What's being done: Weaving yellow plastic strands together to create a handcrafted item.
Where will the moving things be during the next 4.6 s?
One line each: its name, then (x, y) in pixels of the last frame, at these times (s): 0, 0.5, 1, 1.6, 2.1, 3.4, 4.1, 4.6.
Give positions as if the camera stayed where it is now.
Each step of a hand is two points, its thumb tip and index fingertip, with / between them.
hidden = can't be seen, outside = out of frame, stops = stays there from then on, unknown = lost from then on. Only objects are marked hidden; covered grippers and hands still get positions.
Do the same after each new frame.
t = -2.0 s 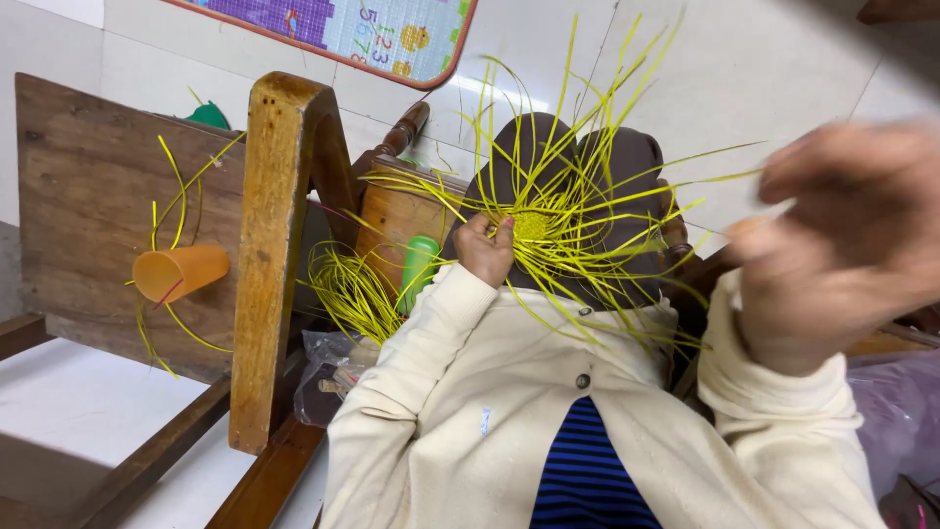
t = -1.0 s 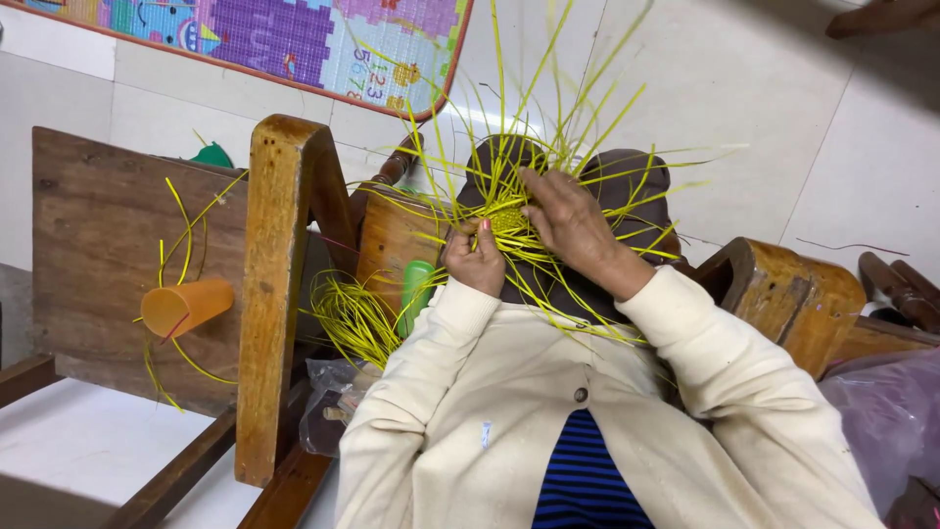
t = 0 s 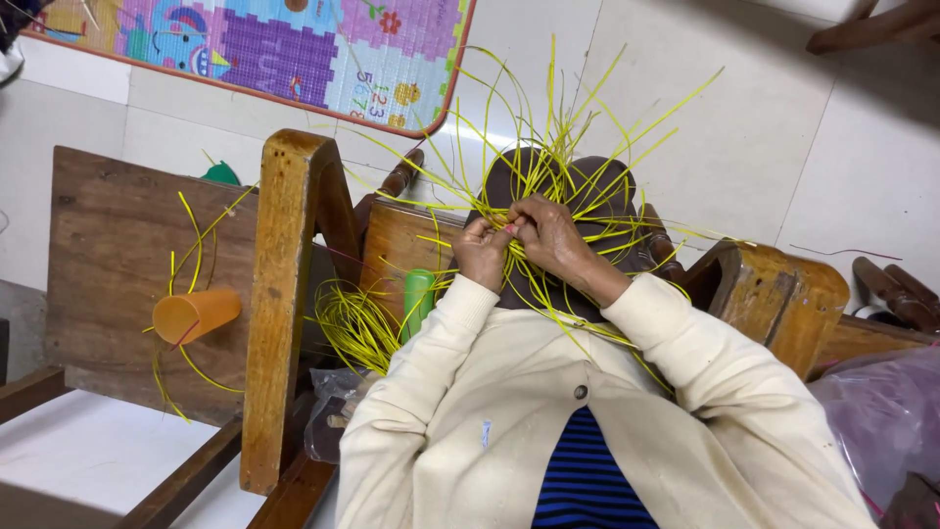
left hand: (513, 225)/(508, 215) (504, 217)/(503, 223) (510, 236)/(509, 237) (491, 234)/(495, 239) (502, 240)/(511, 236) (502, 230)/(509, 230) stops
right hand: (517, 224)/(510, 215) (514, 222)/(514, 227) (446, 269)/(447, 277) (488, 214)/(486, 220) (513, 263)/(519, 267) (508, 214)/(514, 218) (520, 194)/(525, 202) (527, 232)/(529, 233)

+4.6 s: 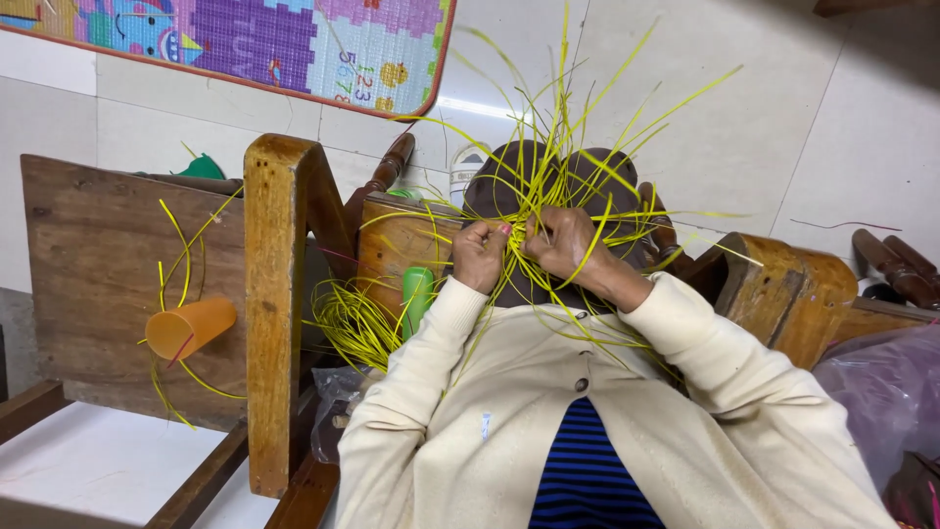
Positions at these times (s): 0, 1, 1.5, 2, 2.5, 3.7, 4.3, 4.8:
right hand: (529, 235)/(531, 235) (512, 214)/(513, 219) (534, 237)/(528, 234) (532, 239)/(533, 230) (517, 209)/(518, 215) (538, 241)/(538, 253) (521, 229)/(517, 228) (471, 296)/(466, 296)

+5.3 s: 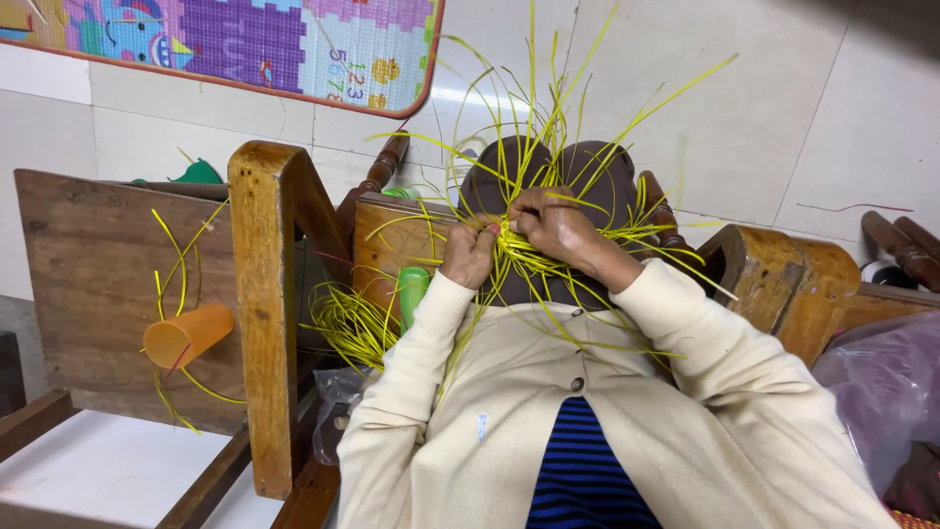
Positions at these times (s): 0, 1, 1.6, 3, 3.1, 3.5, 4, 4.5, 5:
left hand: (493, 226)/(504, 227) (493, 226)/(501, 223) (496, 231)/(501, 233) (514, 237)/(505, 226) (501, 238)/(496, 231) (492, 226)/(501, 236) (497, 223)/(506, 231) (495, 215)/(502, 230) (493, 215)/(502, 227)
right hand: (513, 220)/(510, 219) (522, 238)/(518, 241) (522, 191)/(503, 210) (522, 278)/(530, 281) (521, 278)/(529, 280) (516, 240)/(514, 248) (522, 232)/(511, 224) (513, 226)/(507, 227) (498, 233)/(491, 240)

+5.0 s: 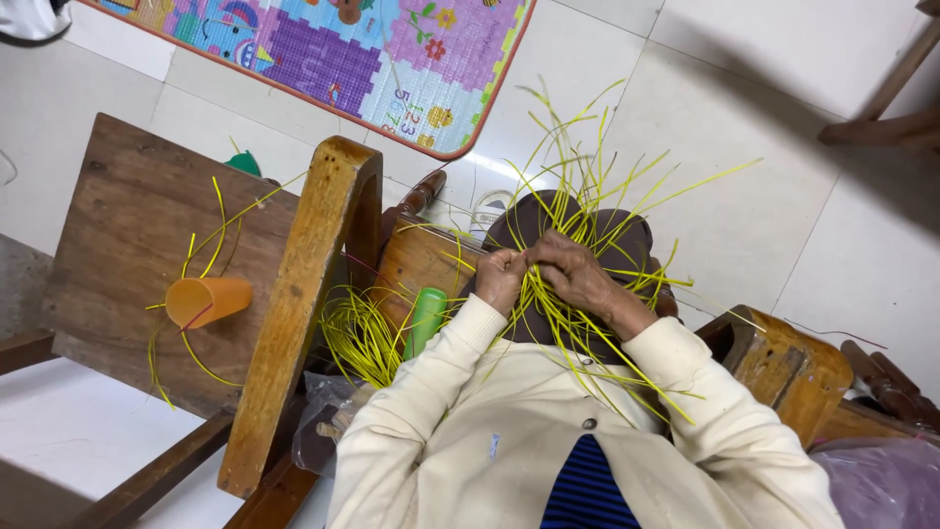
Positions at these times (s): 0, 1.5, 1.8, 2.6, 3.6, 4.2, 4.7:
left hand: (522, 252)/(529, 264) (523, 263)/(531, 262) (524, 265)/(533, 262) (526, 266)/(530, 266) (525, 270)/(528, 274) (532, 265)/(535, 267) (536, 266)/(536, 261)
right hand: (532, 263)/(525, 268) (531, 267)/(535, 275) (535, 268)/(538, 273) (532, 263)/(532, 251) (544, 269)/(537, 267) (537, 292)/(550, 297) (542, 268)/(537, 276)

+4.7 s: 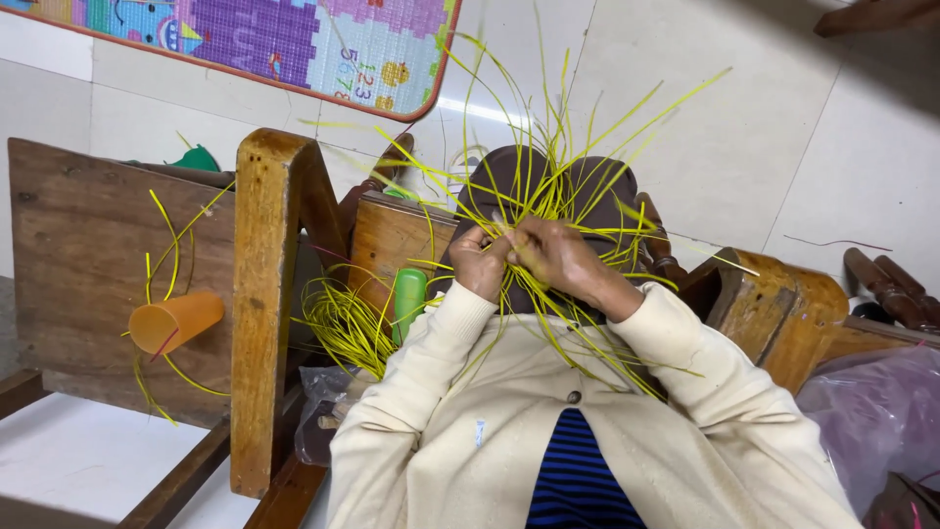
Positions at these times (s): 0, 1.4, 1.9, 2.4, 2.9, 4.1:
left hand: (512, 235)/(512, 229) (501, 240)/(496, 240) (470, 237)/(467, 241) (490, 232)/(488, 240) (493, 233)/(497, 236) (500, 235)/(503, 235)
right hand: (514, 242)/(511, 251) (520, 231)/(494, 219) (519, 242)/(499, 223) (519, 247)/(502, 225) (502, 231)/(493, 229) (518, 240)/(505, 245)

